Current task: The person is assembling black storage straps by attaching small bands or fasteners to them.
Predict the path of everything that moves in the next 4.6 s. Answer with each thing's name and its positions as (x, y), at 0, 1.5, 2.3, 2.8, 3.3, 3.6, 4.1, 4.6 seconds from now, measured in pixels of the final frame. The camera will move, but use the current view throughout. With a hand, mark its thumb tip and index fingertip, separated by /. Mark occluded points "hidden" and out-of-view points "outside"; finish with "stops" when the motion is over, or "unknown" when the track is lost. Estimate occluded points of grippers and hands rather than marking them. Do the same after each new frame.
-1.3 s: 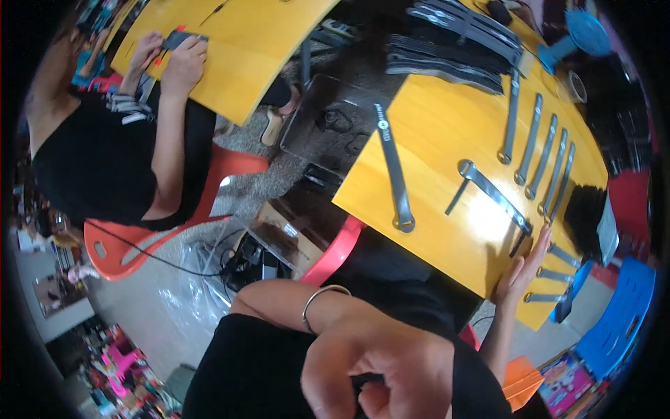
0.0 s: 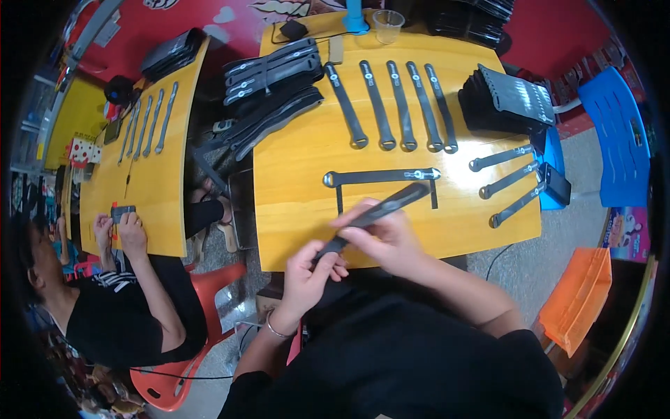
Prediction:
long black strap with white logo: (366, 220) (387, 175) (384, 177) stops
left hand: (334, 253)/(337, 245) (331, 185)/(327, 180) stops
right hand: (350, 229)/(340, 222) (446, 177)/(450, 172) (443, 177)/(447, 173) (442, 177)/(447, 173) stops

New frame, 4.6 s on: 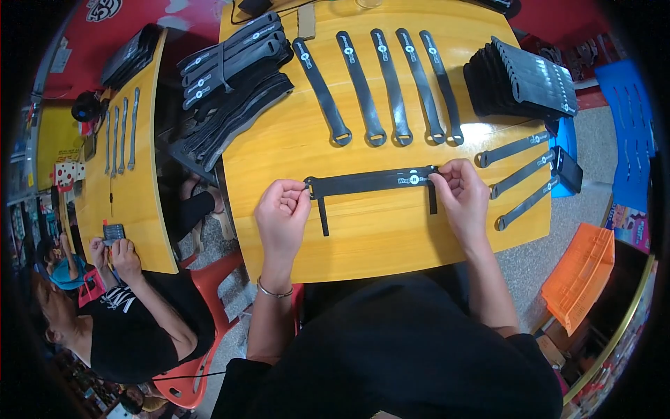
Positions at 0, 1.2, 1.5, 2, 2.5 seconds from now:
short black strap with white logo: (528, 204) (528, 204) (528, 204) (523, 216) (407, 242)
left hand: (308, 190)/(306, 187) (314, 193)/(309, 181) (386, 225)/(382, 179) (404, 235)/(411, 196) (390, 238)/(392, 234)
right hand: (436, 173)/(447, 170) (438, 182)/(449, 165) (396, 233)/(411, 179) (520, 222)/(520, 209) (428, 250)/(429, 236)

